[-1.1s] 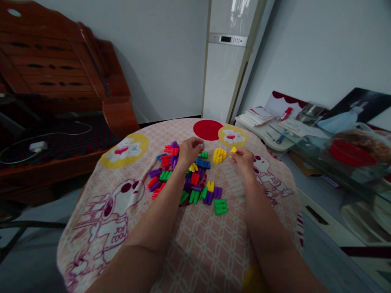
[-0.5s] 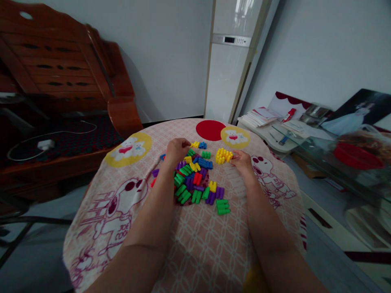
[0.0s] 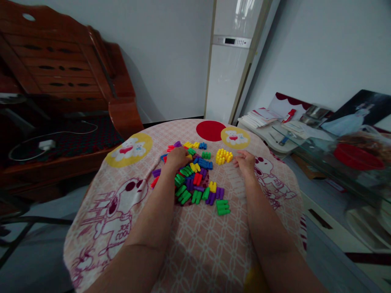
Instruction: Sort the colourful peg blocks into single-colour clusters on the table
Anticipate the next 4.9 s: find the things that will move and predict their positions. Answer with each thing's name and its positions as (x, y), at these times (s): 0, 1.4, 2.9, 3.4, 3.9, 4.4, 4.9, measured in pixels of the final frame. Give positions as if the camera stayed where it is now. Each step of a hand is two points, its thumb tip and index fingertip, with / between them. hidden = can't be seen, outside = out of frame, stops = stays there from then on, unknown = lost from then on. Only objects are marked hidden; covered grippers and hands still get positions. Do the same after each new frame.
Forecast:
yellow peg block: (188, 156) (234, 163) (225, 161) stops
yellow peg block: (188, 145) (188, 145) (188, 145) (188, 145) (188, 145) (193, 150) (198, 155)
left hand: (188, 159)/(187, 159) (213, 156)/(215, 154) (214, 161)/(217, 153) (215, 162)/(219, 153) (214, 161)/(218, 153) (193, 144)/(194, 137) (198, 159)/(199, 155)
right hand: (236, 157)/(236, 151) (231, 160)/(233, 158) (221, 166)/(226, 170) (224, 164)/(225, 164) (225, 165)/(226, 168) (237, 156)/(235, 160) (235, 158)/(234, 161)

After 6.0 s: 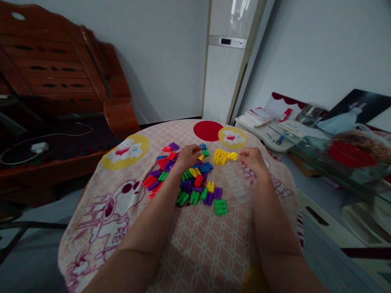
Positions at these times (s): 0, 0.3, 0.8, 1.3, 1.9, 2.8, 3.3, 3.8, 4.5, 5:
yellow peg block: (201, 157) (201, 157) (201, 162) (216, 150) (235, 146) (229, 175) (229, 175) (229, 175) (230, 175) (224, 167)
yellow peg block: (195, 172) (195, 172) (195, 172) (195, 172) (197, 171) (220, 163) (222, 163) (222, 164) (222, 163) hidden
left hand: (200, 152)/(203, 149) (198, 154)/(202, 151) (198, 159)/(204, 153) (214, 154)/(215, 150) (194, 173)/(199, 168) (217, 160)/(214, 166) (214, 160)/(215, 161) (215, 166)/(218, 167) (227, 176)/(228, 175) (217, 169)/(219, 168)
right hand: (238, 157)/(236, 155) (235, 160)/(230, 159) (237, 155)/(233, 153) (221, 155)/(221, 154) (233, 149)/(236, 149) (224, 167)/(222, 162) (224, 164)/(227, 166) (227, 154)/(228, 156) (234, 152)/(234, 156) (230, 158)/(232, 162)

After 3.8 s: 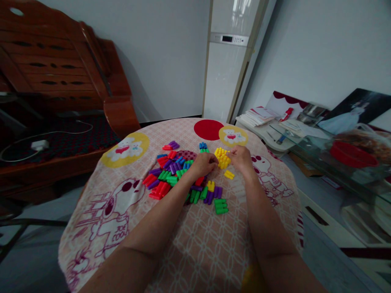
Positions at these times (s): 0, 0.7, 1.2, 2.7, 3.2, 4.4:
yellow peg block: (229, 174) (231, 174) (224, 167) (222, 164) stops
yellow peg block: (211, 186) (211, 186) (211, 186) (211, 186) (211, 186) (230, 156)
left hand: (215, 165)/(219, 166) (228, 175)/(229, 174) (217, 168)/(220, 167) (202, 149)/(203, 150) (195, 143)/(195, 145) (177, 140)/(177, 141)
right hand: (227, 154)/(229, 156) (235, 151)/(235, 155) (231, 157)/(233, 161) (228, 145)/(223, 145) (215, 184)/(216, 184) (235, 151)/(235, 154)

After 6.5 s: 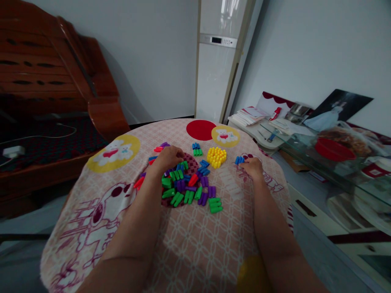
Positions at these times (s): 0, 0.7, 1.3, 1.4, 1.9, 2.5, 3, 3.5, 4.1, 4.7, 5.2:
blue peg block: (203, 172) (203, 172) (210, 163) (227, 152) (251, 155) (246, 157) (249, 157) (249, 157) (249, 157) hidden hidden
blue peg block: hidden hidden hidden hidden hidden hidden hidden hidden (210, 162) (245, 157) (244, 157)
left hand: (182, 160)/(184, 159) (200, 169)/(204, 167) (205, 159)/(204, 162) (205, 157)/(203, 160) (202, 156)/(200, 159) (182, 157)/(183, 156) (188, 162)/(191, 161) (182, 174)/(184, 163) (209, 163)/(209, 160) (207, 161)/(209, 159) (193, 160)/(196, 159)
right hand: (239, 164)/(241, 165) (241, 156)/(241, 154) (212, 165)/(211, 164) (227, 156)/(226, 157) (253, 157)/(251, 160) (251, 155)/(249, 156) (236, 156)/(233, 157) (228, 158)/(226, 160) (210, 166)/(209, 166) (243, 157)/(243, 159) (243, 155)/(246, 157)

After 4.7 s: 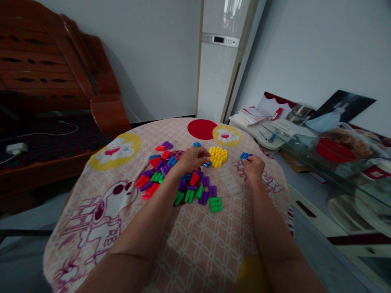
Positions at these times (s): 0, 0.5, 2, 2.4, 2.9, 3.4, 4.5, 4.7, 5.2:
blue peg block: (207, 164) (207, 164) (253, 157) (250, 158) stops
blue peg block: (197, 145) (197, 145) (197, 145) (197, 145) (197, 145) (199, 147) (230, 165) (246, 162) (244, 162)
left hand: (208, 160)/(210, 158) (194, 160)/(197, 158) (211, 159)/(213, 157) (208, 158)/(211, 157) (191, 150)/(193, 149) (198, 151)/(200, 148) (219, 173)/(229, 162) (219, 172)/(226, 164) (206, 162)/(215, 154)
right hand: (244, 157)/(243, 159) (244, 155)/(247, 157) (254, 157)/(254, 160) (249, 159)/(249, 162) (242, 155)/(243, 161) (230, 160)/(232, 166) (233, 165)/(236, 165) (249, 160)/(251, 161) (248, 163)/(246, 163)

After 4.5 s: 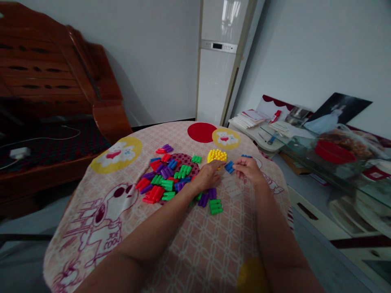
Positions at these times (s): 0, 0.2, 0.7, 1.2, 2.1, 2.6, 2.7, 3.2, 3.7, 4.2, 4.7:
blue peg block: (230, 167) (246, 164) (243, 164) (243, 164) (243, 164) (243, 164) (243, 164) (243, 164) (243, 164) hidden hidden
blue peg block: hidden hidden hidden (186, 181) (186, 177) (230, 153) (242, 153) (240, 157) (244, 159) hidden hidden
blue peg block: (172, 164) (172, 164) (172, 164) (172, 164) (174, 164) (179, 158) (181, 157) (187, 156) (203, 162) (227, 158) (240, 159)
left hand: (218, 175)/(228, 165) (219, 174)/(226, 167) (206, 165)/(215, 156) (168, 143)/(169, 139) (171, 165)/(172, 162) (177, 161)/(177, 159) (179, 160)/(179, 157) (186, 157)/(185, 154) (202, 162)/(203, 160) (206, 162)/(207, 160) (190, 159)/(191, 159)
right hand: (232, 167)/(235, 167) (248, 162)/(250, 163) (247, 165)/(245, 165) (204, 176)/(202, 178) (189, 181)/(189, 178) (232, 154)/(232, 154) (243, 152)/(243, 153) (242, 155)/(242, 155) (217, 156)/(215, 162) (230, 158)/(229, 160) (241, 162)/(242, 162)

